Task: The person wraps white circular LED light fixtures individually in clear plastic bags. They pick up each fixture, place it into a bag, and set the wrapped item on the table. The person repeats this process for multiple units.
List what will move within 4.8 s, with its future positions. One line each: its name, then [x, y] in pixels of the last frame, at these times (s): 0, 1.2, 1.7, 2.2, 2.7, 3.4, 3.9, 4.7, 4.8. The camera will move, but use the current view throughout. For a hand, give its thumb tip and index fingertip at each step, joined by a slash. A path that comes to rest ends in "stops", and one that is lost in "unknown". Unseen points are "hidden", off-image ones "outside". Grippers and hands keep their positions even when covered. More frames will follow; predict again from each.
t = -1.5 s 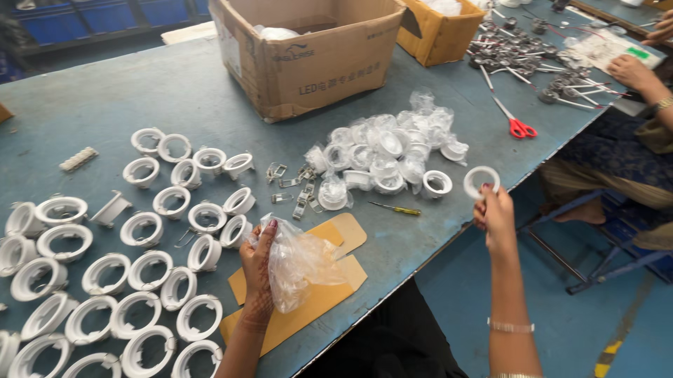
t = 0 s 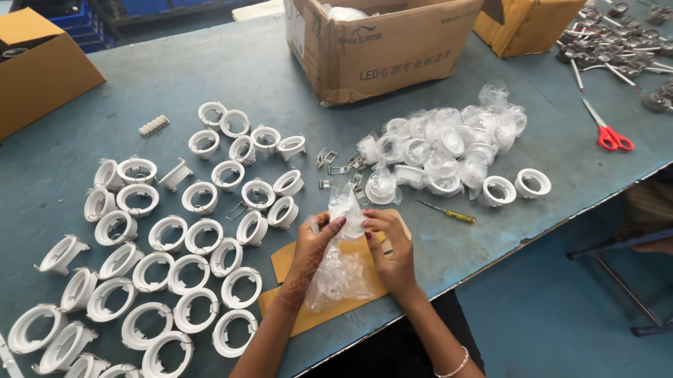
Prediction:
bunch of clear plastic bags: [336, 275] [333, 280] [339, 271] [339, 252] [346, 272] [333, 281] [330, 290] [312, 313] [314, 312]
white ring light fixture: [346, 218] [339, 224] [348, 228] [395, 230] [528, 212] [530, 188] stops
white ring light fixture: [381, 187] [381, 187] [381, 187] [381, 187] [381, 187] [384, 189] [360, 231] [349, 259] [353, 258]
left hand: [341, 223]/[346, 221] [345, 227]/[346, 232] [331, 213]/[338, 233] [322, 211]/[330, 223] [338, 236]/[324, 239] [333, 227]/[340, 224] [346, 225]/[357, 219] [335, 237]/[358, 246] [339, 240]/[364, 251]
right hand: [364, 233]/[364, 224] [384, 233]/[380, 228] [365, 243]/[356, 228] [406, 243]/[403, 231] [521, 226]/[526, 219] [388, 201]/[391, 183] [374, 223]/[375, 228] [434, 209]/[434, 217] [436, 210]/[438, 211]

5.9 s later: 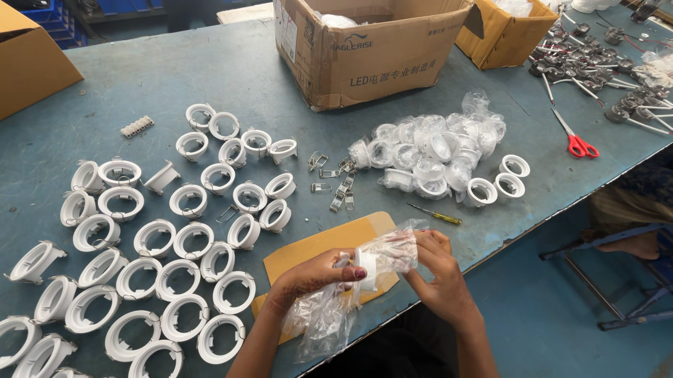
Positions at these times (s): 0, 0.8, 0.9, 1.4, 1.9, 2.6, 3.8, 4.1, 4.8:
bunch of clear plastic bags: [324, 315] [328, 287] [324, 287] [333, 290] [332, 268] [333, 276] [334, 280] [333, 276] [327, 273]
white ring light fixture: [367, 268] [398, 260] [396, 251] [384, 243] [476, 227] [537, 172] stops
white ring light fixture: [360, 153] [360, 153] [360, 153] [360, 153] [360, 153] [360, 153] [360, 153] [360, 153] [335, 190]
left hand: [362, 271]/[366, 269] [334, 229]/[326, 252] [340, 232]/[330, 244] [340, 232]/[339, 238] [320, 226]/[310, 233] [323, 239]/[317, 237] [328, 233]/[323, 237] [324, 230]/[321, 233] [321, 218]/[326, 210]
right hand: [401, 270]/[397, 250] [426, 238]/[400, 235] [430, 236]/[407, 232] [428, 240]/[402, 235] [494, 230]/[495, 224] [548, 174]/[548, 175] unknown

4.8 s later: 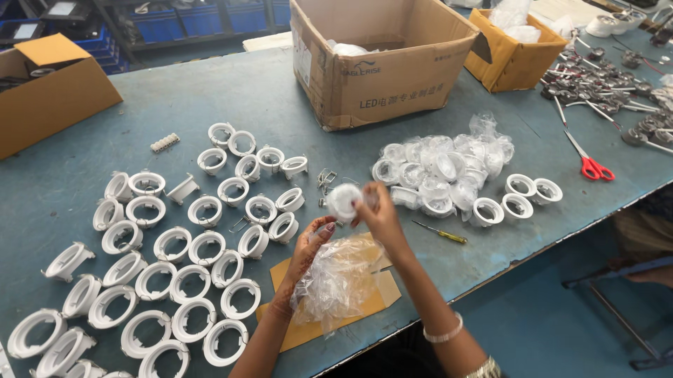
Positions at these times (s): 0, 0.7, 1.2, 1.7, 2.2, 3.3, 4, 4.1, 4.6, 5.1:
bunch of clear plastic bags: [334, 281] [328, 286] [340, 295] [327, 273] [329, 278] [331, 272] [313, 291] [313, 292] [293, 275] [316, 280]
white ring light fixture: [345, 202] [331, 229] [358, 239] [325, 226] [326, 226] [334, 228] [320, 249] [320, 252] [334, 254] [484, 235]
left hand: [331, 227]/[336, 221] [335, 236]/[328, 237] [352, 247]/[344, 237] [323, 226]/[324, 223] [331, 230]/[326, 225] [317, 219]/[321, 230] [314, 235]/[315, 244] [312, 236]/[312, 245] [294, 235]/[290, 244] [314, 246]/[303, 251]
right hand: [355, 201]/[360, 193] [335, 252]/[338, 244] [381, 218]/[370, 222] [385, 220]/[372, 222] [362, 235]/[360, 233] [397, 217]/[398, 214] [344, 248]/[332, 239] [346, 252]/[331, 239] [345, 263]/[335, 239] [489, 233]/[502, 221]

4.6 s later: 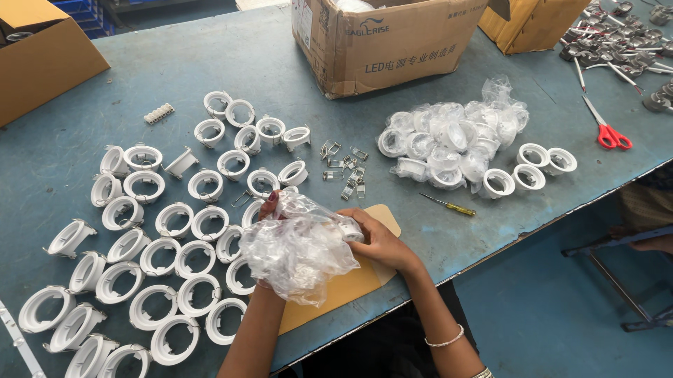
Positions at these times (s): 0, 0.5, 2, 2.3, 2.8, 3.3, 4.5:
bunch of clear plastic bags: [297, 252] [320, 257] [325, 262] [321, 261] [343, 260] [344, 269] [342, 268]
white ring light fixture: [339, 231] [495, 208] [509, 157] stops
white ring light fixture: [446, 176] [446, 176] [446, 176] [446, 176] [425, 180] [363, 226] [354, 216]
pile of bagged white fixtures: [454, 134] [454, 134] [433, 127] [424, 126] stops
left hand: [296, 211]/[292, 221] [318, 223]/[305, 227] [327, 225]/[326, 221] [325, 224]/[328, 219] [336, 226]/[330, 224] [349, 216]/[352, 212] [348, 216]/[351, 213]
right hand: [350, 240]/[339, 215] [499, 207]/[513, 194] [421, 124]/[442, 115] [433, 125]/[434, 119] [413, 188]/[420, 178] [375, 218]/[358, 214] [361, 231]/[362, 221]

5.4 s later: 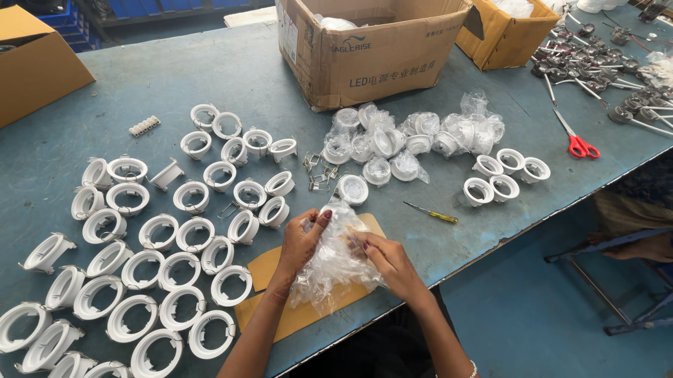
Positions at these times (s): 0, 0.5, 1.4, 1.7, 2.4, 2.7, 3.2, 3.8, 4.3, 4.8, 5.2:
bunch of clear plastic bags: [334, 268] [336, 282] [335, 269] [324, 283] [332, 287] [326, 295] [326, 295] [327, 280] [327, 278] [330, 292] [330, 290]
white ring light fixture: [334, 220] [354, 237] [449, 183] stops
white ring light fixture: [405, 167] [405, 167] [402, 167] [393, 172] [340, 228] [351, 238] [352, 237] [339, 222] [330, 218] [349, 230] [354, 241]
left hand: [329, 214]/[323, 232] [337, 223]/[340, 229] [322, 230]/[316, 235] [327, 222]/[331, 223] [346, 237]/[347, 228] [349, 245]/[351, 237] [348, 247]/[353, 238] [335, 227]/[343, 220] [331, 229]/[342, 225] [339, 235]/[351, 231] [338, 232]/[345, 243]
right hand: [368, 246]/[354, 244] [364, 246]/[359, 237] [401, 179]/[408, 162] [393, 179]/[399, 173] [351, 245]/[350, 225] [372, 239]/[365, 235] [419, 211]/[412, 217] [388, 254]/[386, 248] [393, 254]/[386, 241] [394, 259]/[372, 245] [389, 259]/[374, 244]

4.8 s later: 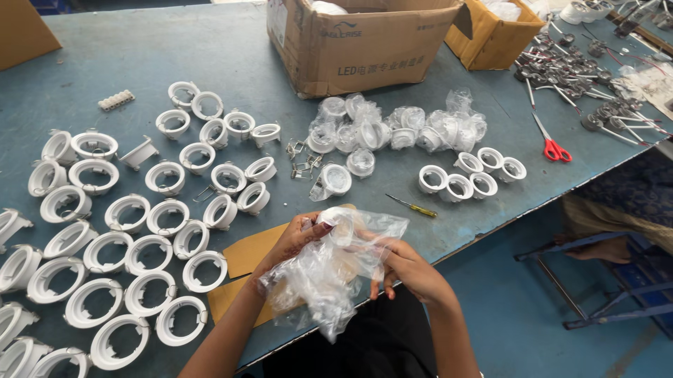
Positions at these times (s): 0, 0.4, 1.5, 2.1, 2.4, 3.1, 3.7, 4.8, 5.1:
bunch of clear plastic bags: [316, 283] [314, 282] [313, 263] [305, 273] [304, 272] [325, 251] [326, 253] [338, 238] [341, 228]
white ring light fixture: [336, 223] [338, 234] [395, 176] stops
left hand: [327, 227]/[339, 224] [325, 224]/[332, 236] [312, 220]/[317, 222] [286, 204]/[291, 207] [290, 201]/[303, 209] [318, 232]/[319, 196] [279, 229]/[284, 233] [238, 175]/[222, 172] [284, 204]/[277, 177]
right hand: [380, 253]/[359, 239] [375, 253]/[361, 238] [364, 197]/[362, 178] [307, 299]/[308, 224] [314, 267]/[306, 230] [341, 252]/[344, 224] [353, 252]/[354, 223] [328, 250]/[326, 229] [339, 239]/[333, 217]

